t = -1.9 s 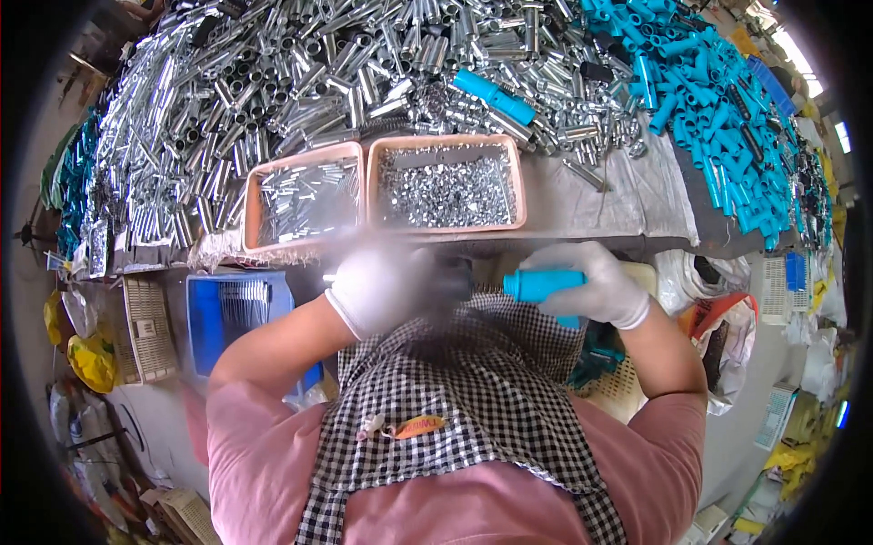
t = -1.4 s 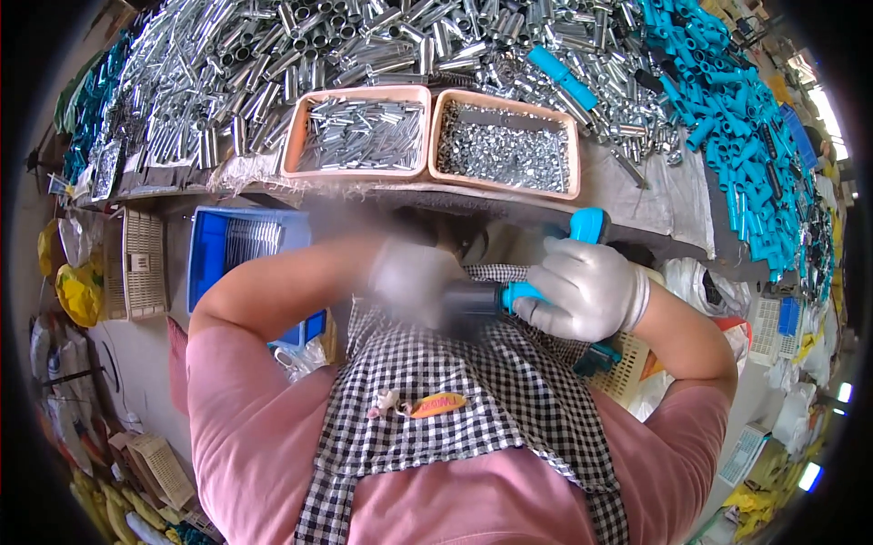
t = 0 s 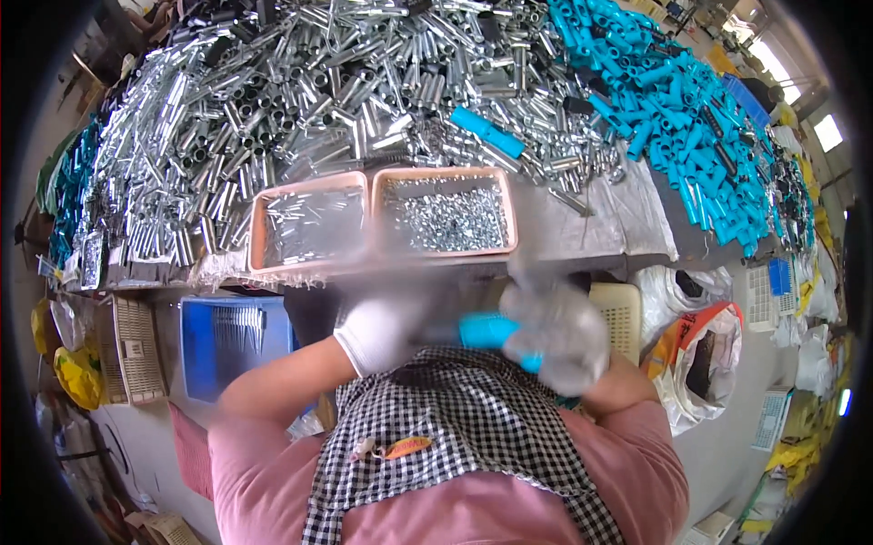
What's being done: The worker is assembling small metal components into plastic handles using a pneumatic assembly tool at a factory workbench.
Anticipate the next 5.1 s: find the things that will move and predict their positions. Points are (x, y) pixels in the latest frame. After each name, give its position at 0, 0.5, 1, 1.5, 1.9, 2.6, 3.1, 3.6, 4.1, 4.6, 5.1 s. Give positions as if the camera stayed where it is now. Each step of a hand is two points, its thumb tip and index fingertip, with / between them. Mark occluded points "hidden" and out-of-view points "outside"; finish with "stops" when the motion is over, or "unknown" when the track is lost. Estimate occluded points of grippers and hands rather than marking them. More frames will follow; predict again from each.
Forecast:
teal L-shaped plastic handle: (496, 332) (489, 320) (497, 308) (406, 308) (374, 332) (326, 332) (297, 332) (297, 329) (298, 341) stops
black plastic sleeve: (436, 331) (438, 324) (435, 305) (415, 274) hidden hidden hidden hidden hidden hidden hidden
shiny chrome tube: hidden hidden hidden (412, 178) (459, 265) (470, 316) (455, 314) (460, 331) (450, 328) stops
small metal threaded cap: hidden hidden hidden hidden hidden hidden (487, 310) (491, 332) (477, 326) (483, 320) (482, 320)
left hand: (426, 323)/(426, 300) (428, 321)/(430, 295) (416, 285)/(436, 252) (414, 202)/(423, 202) (451, 289)/(460, 272) (453, 338)/(457, 314) (434, 330)/(426, 305) (429, 339)/(426, 321) stops
right hand: (540, 312)/(504, 275) (517, 334)/(487, 281) (487, 341)/(467, 292) (551, 218)/(571, 172) (611, 181)/(616, 167) (503, 325)/(494, 306) (484, 327)/(484, 305) (478, 339)/(485, 347) (477, 339)/(484, 329) (473, 338)/(484, 314) (482, 344)/(492, 336)

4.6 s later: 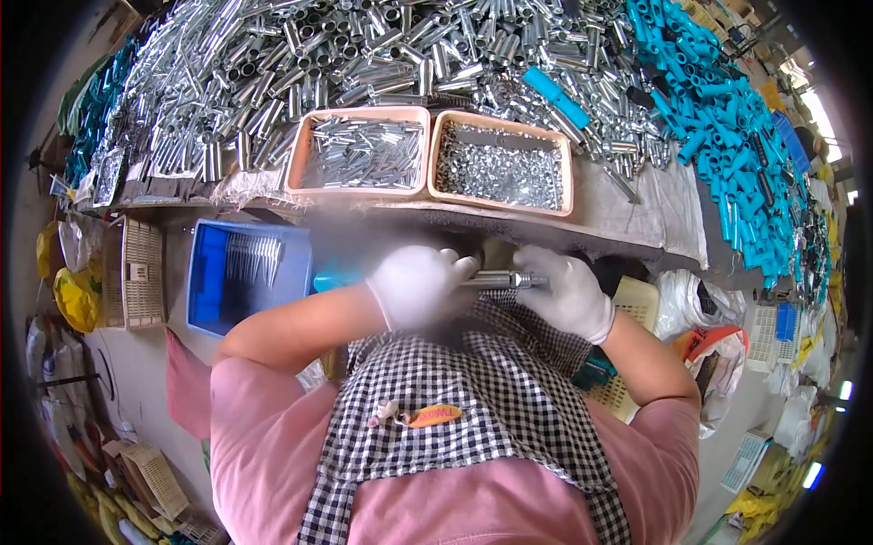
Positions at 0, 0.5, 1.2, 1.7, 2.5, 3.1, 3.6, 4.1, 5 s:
teal L-shaped plastic handle: (329, 281) (326, 277) (318, 279) (312, 281) (520, 285) (515, 289) hidden hidden (579, 364)
shiny chrome tube: (488, 279) (487, 280) (488, 295) (470, 276) hidden hidden hidden hidden (585, 324)
small metal threaded cap: (524, 281) (520, 282) (517, 294) (504, 275) hidden hidden hidden hidden (589, 301)
left hand: (468, 299)/(467, 270) (467, 298)/(465, 268) (465, 314)/(463, 299) (445, 296)/(437, 279) (508, 270)/(521, 282) (508, 295)/(513, 290) (479, 281)/(475, 279) (475, 289)/(469, 285) (572, 274)/(589, 235)
right hand: (511, 297)/(524, 275) (518, 306)/(525, 300) (514, 310)/(522, 288) (496, 255)/(500, 295) (510, 288)/(512, 291) (500, 284)/(502, 285) (466, 245)/(469, 243) (446, 250)/(450, 252) (556, 389)/(563, 379)

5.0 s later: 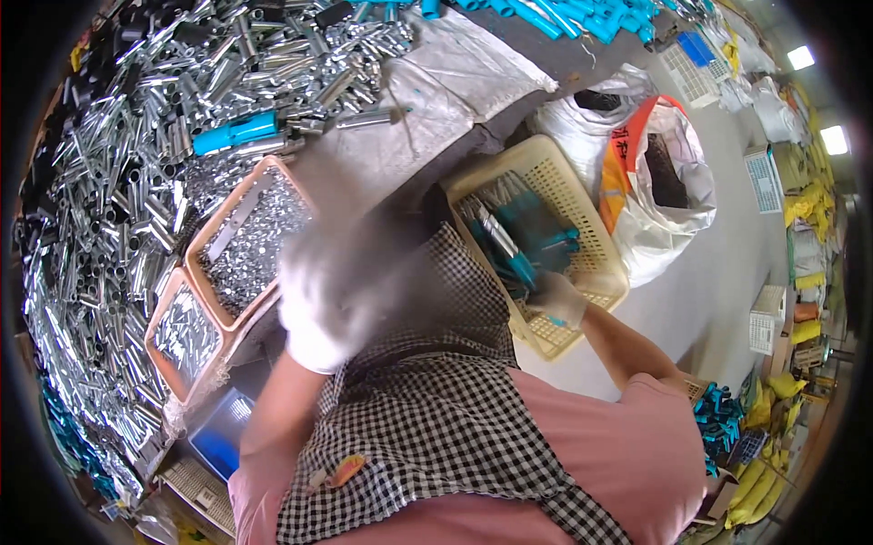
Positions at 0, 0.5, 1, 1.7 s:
left hand: (375, 280)/(348, 235) (310, 241)/(293, 215) (320, 228)/(296, 207) (166, 140)/(156, 149)
right hand: (525, 313)/(524, 297) (517, 258)/(520, 244) (481, 169)/(481, 153) (374, 108)/(365, 106)

